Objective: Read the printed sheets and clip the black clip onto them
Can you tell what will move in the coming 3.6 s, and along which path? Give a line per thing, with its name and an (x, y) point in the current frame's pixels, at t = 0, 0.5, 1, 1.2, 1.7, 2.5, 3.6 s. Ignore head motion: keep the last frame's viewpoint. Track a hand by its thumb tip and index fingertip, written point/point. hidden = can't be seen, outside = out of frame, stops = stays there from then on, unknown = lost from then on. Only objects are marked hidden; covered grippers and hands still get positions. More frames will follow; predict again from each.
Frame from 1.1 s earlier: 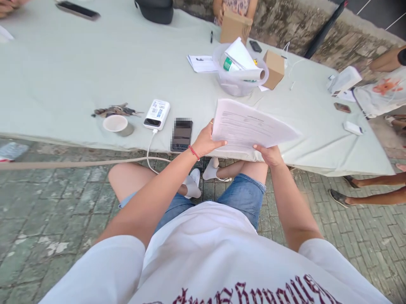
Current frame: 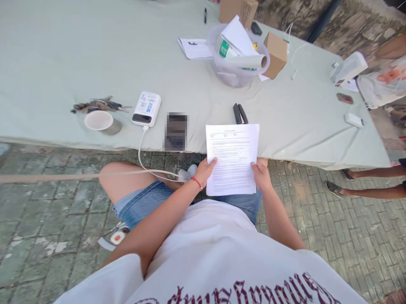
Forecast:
stack of white printed sheets: (232, 160) (231, 166) (231, 167) (232, 167) (229, 167) stops
left hand: (220, 157)/(219, 158) (209, 158)/(213, 161) (211, 158)/(214, 163) (213, 158)/(216, 163) (209, 158)/(212, 163) stops

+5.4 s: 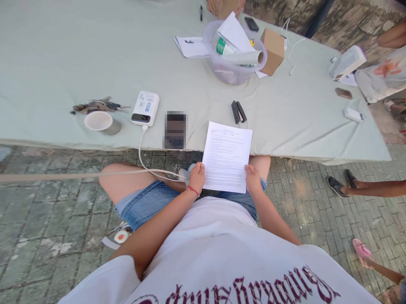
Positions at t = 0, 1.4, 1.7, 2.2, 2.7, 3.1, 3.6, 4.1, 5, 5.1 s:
stack of white printed sheets: (226, 158) (224, 167) (224, 168) (224, 169) (226, 168) (227, 167) (229, 167) (230, 165) stops
black stapler-like clip: (238, 111) (232, 116) (228, 117) (220, 120) stops
left hand: (203, 164)/(205, 167) (204, 173)/(206, 176) (205, 173)/(206, 178) (204, 173)/(207, 177) (205, 171)/(207, 176) (206, 170)/(208, 174) stops
right hand: (245, 164)/(241, 170) (229, 118)/(235, 118) (223, 121)/(232, 114) (214, 117)/(222, 115) (219, 118)/(223, 116) (229, 122)/(228, 118) (226, 128)/(218, 122) (235, 126)/(229, 122) (231, 133)/(230, 121) (232, 134)/(227, 120)

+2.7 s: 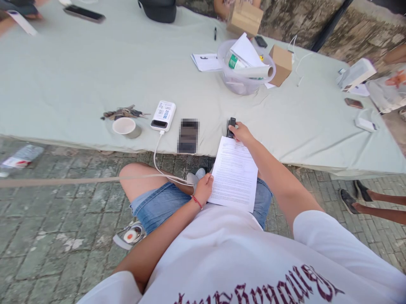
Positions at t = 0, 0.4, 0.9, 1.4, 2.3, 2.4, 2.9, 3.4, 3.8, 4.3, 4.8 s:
right hand: (229, 125)/(232, 123) (238, 129)/(237, 126) (236, 134)/(228, 129) (244, 133)/(239, 130) (240, 140)/(239, 128) (241, 141)/(236, 128) (239, 149)/(229, 145) (239, 148)/(232, 146) (238, 147)/(234, 132) (239, 147)/(230, 132) (239, 147)/(229, 134)

